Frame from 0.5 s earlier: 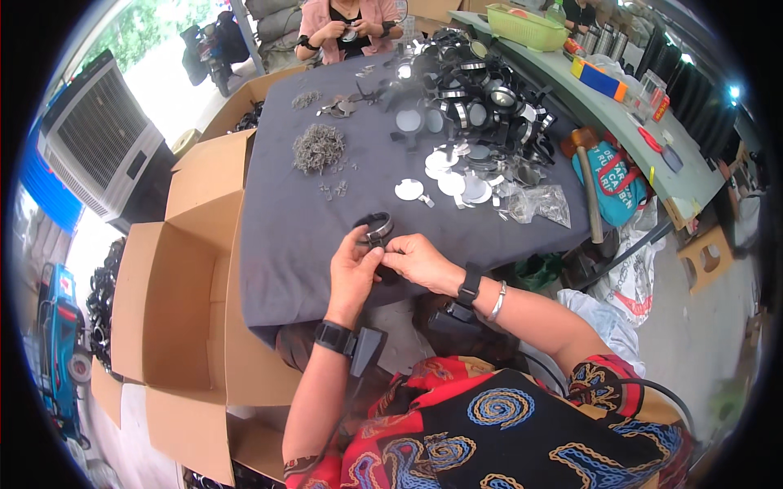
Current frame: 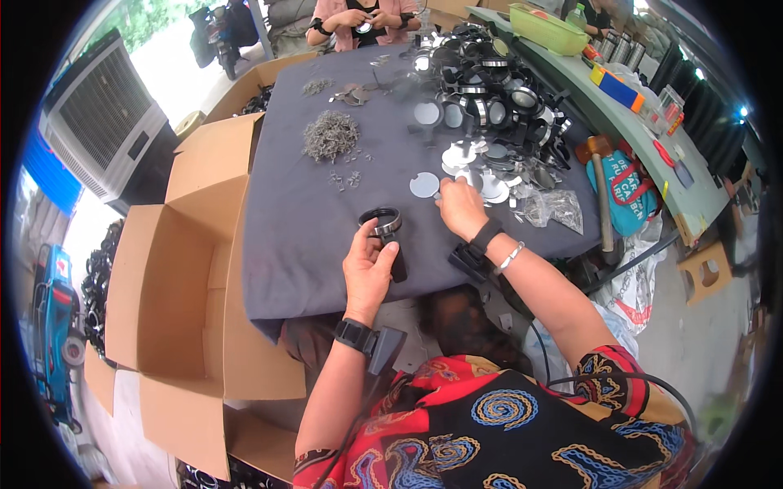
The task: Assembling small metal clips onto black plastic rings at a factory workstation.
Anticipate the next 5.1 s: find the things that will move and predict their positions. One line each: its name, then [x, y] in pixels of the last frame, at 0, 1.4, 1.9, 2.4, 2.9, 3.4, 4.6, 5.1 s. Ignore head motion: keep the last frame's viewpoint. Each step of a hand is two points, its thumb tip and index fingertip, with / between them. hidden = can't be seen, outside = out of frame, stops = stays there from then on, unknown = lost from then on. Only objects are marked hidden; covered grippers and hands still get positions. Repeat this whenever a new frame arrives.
round metal lid with tab: [425, 185] [368, 219] [373, 220] [386, 213] [374, 227] [375, 220] [382, 222] [382, 218]
left hand: [394, 245]/[378, 221] [397, 245]/[384, 225] [384, 238]/[384, 227] [390, 239]/[389, 227] [375, 246]/[377, 236] [379, 237]/[381, 226] stops
right hand: [441, 202]/[449, 193] [399, 237]/[393, 228] [381, 175]/[379, 175] [386, 159]/[389, 154] [412, 211]/[410, 208] [398, 237]/[397, 232] [436, 227]/[435, 221] [511, 211]/[510, 208]

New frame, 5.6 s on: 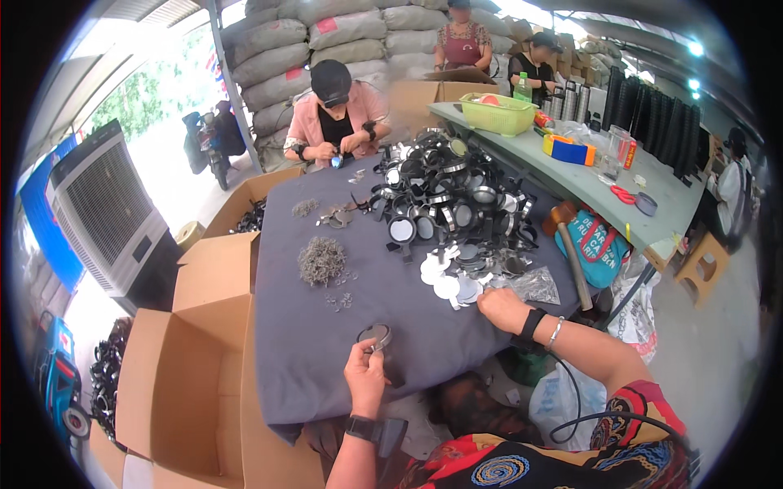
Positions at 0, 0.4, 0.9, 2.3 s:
black plastic ring with metal band and handle: [374, 339] [378, 345] [379, 340] [387, 348]
round metal lid with tab: [374, 334] [377, 340] [377, 334] [394, 339]
right hand: [489, 307]/[489, 304] [482, 315]/[480, 309] [397, 347]/[393, 345] [393, 356]/[393, 341]

